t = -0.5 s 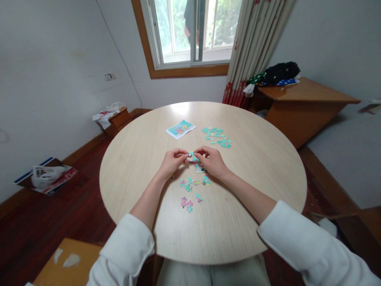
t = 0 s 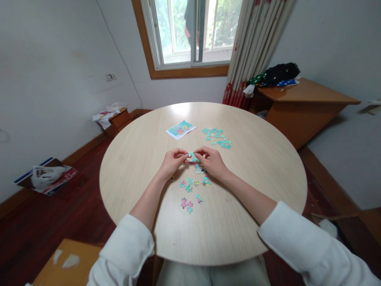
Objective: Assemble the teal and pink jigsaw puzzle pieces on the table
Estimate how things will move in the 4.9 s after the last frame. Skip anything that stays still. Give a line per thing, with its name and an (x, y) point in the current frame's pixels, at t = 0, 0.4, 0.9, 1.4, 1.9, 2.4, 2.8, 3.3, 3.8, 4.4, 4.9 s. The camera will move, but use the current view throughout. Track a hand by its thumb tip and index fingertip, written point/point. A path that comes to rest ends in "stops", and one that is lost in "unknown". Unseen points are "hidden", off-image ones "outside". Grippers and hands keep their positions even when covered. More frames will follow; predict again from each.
left hand: (191, 156)/(188, 155) (190, 155)/(187, 154) (191, 156)/(188, 155) (190, 154)/(190, 157) (190, 153)/(189, 157) (191, 154)/(189, 157) (191, 155)/(190, 158) (187, 152)/(187, 156) (186, 154)/(188, 157) (187, 167)/(197, 164) (187, 167)/(198, 165)
right hand: (194, 154)/(192, 156) (194, 155)/(192, 156) (195, 154)/(193, 155) (195, 154)/(193, 155) (196, 153)/(193, 155) (195, 154)/(190, 151) (194, 155)/(190, 152) (202, 148)/(198, 146) (202, 149)/(199, 147) stops

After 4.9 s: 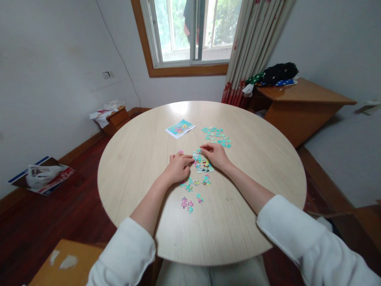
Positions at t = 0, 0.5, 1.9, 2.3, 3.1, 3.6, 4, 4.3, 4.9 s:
left hand: (187, 167)/(198, 164) (187, 167)/(197, 163) (187, 166)/(196, 162) (187, 166)/(196, 162) (171, 152)/(175, 151) stops
right hand: (201, 150)/(198, 149) (200, 151)/(197, 150) (200, 153)/(198, 152) (200, 153)/(198, 154) (209, 142)/(207, 142) (208, 143)/(206, 142) (207, 144)/(204, 144) (205, 145)/(203, 145) (204, 149)/(201, 149)

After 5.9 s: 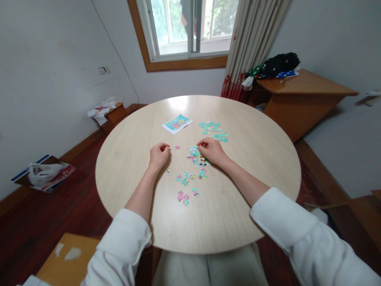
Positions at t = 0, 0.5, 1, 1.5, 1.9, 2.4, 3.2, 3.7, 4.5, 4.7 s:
left hand: (167, 148)/(171, 148) (167, 148)/(171, 148) (167, 148)/(171, 148) (167, 148)/(171, 148) (168, 148)/(171, 148) (168, 148)/(172, 148) (167, 147)/(171, 147) (161, 142)/(166, 142) stops

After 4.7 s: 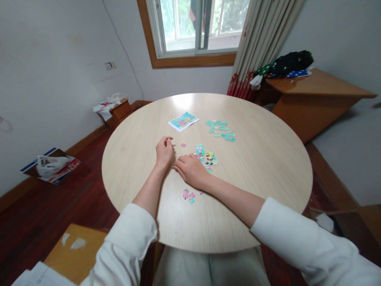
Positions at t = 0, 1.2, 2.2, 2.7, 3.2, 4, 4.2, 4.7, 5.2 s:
yellow and pink multicolored jigsaw piece: (173, 168) (190, 147) (186, 146) (186, 143) (183, 140) (173, 137) stops
left hand: (169, 139)/(174, 140) (191, 142)/(191, 150) (187, 143)/(186, 147) (189, 145)/(187, 146) (185, 141)/(182, 144) (173, 140)/(171, 141) (172, 139)/(170, 140) (170, 135)/(168, 130) (171, 136)/(170, 131)
right hand: (173, 167)/(176, 168) (193, 145)/(192, 148) (191, 152)/(184, 147) (192, 151)/(184, 146) (193, 151)/(188, 150) (199, 148)/(193, 149) stops

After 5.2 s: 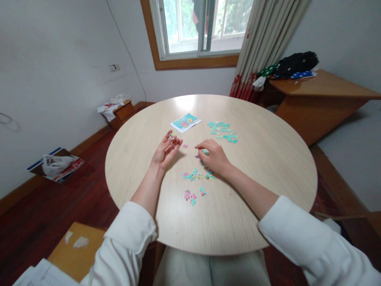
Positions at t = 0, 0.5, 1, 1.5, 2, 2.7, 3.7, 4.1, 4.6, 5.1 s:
yellow and pink multicolored jigsaw piece: (172, 137) (175, 141) (178, 142) (187, 150) (191, 151) stops
left hand: (173, 137)/(171, 132) (176, 138)/(173, 134) (177, 139)/(176, 139) (188, 146)/(185, 146) (192, 149)/(188, 148) (193, 149)/(189, 149) (193, 152)/(191, 149) stops

